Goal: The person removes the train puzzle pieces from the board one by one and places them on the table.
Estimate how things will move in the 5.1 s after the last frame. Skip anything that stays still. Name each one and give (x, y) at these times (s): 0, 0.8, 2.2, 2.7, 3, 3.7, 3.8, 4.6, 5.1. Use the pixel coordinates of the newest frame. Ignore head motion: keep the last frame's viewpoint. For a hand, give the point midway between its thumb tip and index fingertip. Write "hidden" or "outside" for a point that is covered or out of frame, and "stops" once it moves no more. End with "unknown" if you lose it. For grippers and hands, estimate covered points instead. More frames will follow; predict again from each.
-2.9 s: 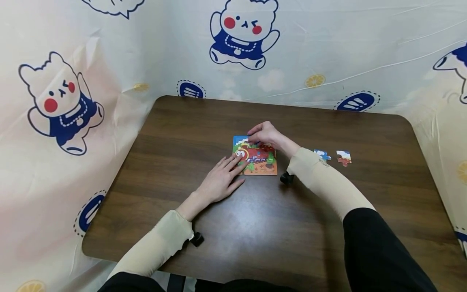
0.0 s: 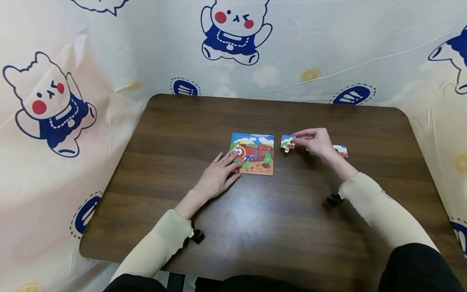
right hand: (287, 138) (289, 142) (263, 150) (258, 151) stops

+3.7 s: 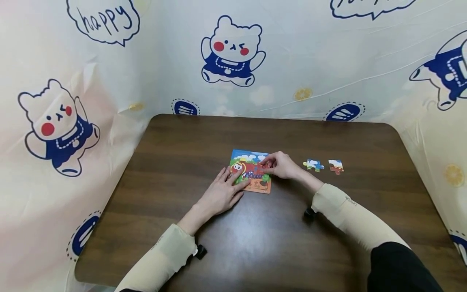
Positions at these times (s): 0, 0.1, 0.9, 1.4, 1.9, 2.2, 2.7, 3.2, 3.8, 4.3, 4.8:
red and green edge puzzle piece: (263, 170) (263, 170) (262, 170) (261, 169) (261, 170) (260, 170) (259, 170) (259, 169) (291, 171) (329, 176) (336, 180)
left hand: (242, 187) (241, 187) (241, 188) (241, 187) (245, 192) (247, 194) stops
right hand: (255, 168) (255, 168) (255, 169) (255, 167) (255, 167) (255, 168) (254, 168) (256, 166) (286, 166) (324, 173) (331, 177)

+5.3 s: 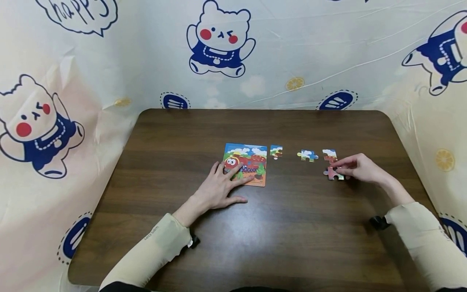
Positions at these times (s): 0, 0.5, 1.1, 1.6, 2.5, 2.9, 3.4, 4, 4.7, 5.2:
red center puzzle piece with train wheels: (245, 164) (245, 164) (245, 164) (245, 164) (245, 164) (245, 164) (243, 166) (244, 165) (242, 164) (258, 160)
right hand: (328, 169) (329, 169) (329, 167) (303, 164) (252, 158) (240, 164) (239, 164) (239, 161) (237, 158) (256, 154)

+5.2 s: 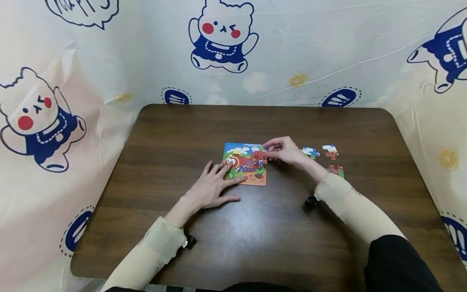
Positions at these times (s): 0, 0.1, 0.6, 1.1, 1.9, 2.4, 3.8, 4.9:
red center puzzle piece with train wheels: (259, 157) (267, 158) (299, 163) (309, 166) stops
right hand: (257, 150) (265, 151) (297, 157) (307, 161) (305, 163) (305, 143) (229, 159) (227, 161)

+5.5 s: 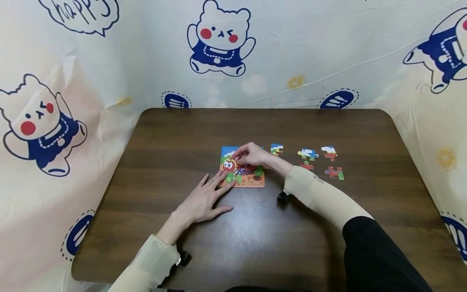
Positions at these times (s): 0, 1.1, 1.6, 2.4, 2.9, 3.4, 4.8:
train face puzzle piece: (228, 165) (228, 166) (228, 167) (229, 167) (231, 165) (247, 166) (275, 172)
right hand: (227, 160) (226, 164) (226, 165) (225, 170) (230, 163) (248, 163) (275, 168)

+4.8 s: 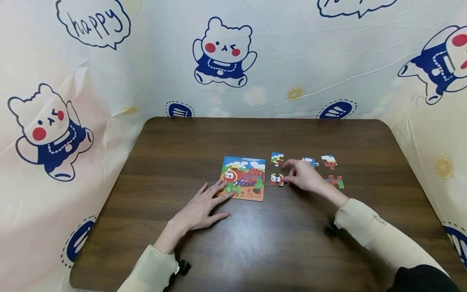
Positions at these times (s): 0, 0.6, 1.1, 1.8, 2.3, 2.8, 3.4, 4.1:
right hand: (276, 175) (270, 174) (252, 187) (250, 184) (244, 187) (248, 191) (247, 192) (248, 185)

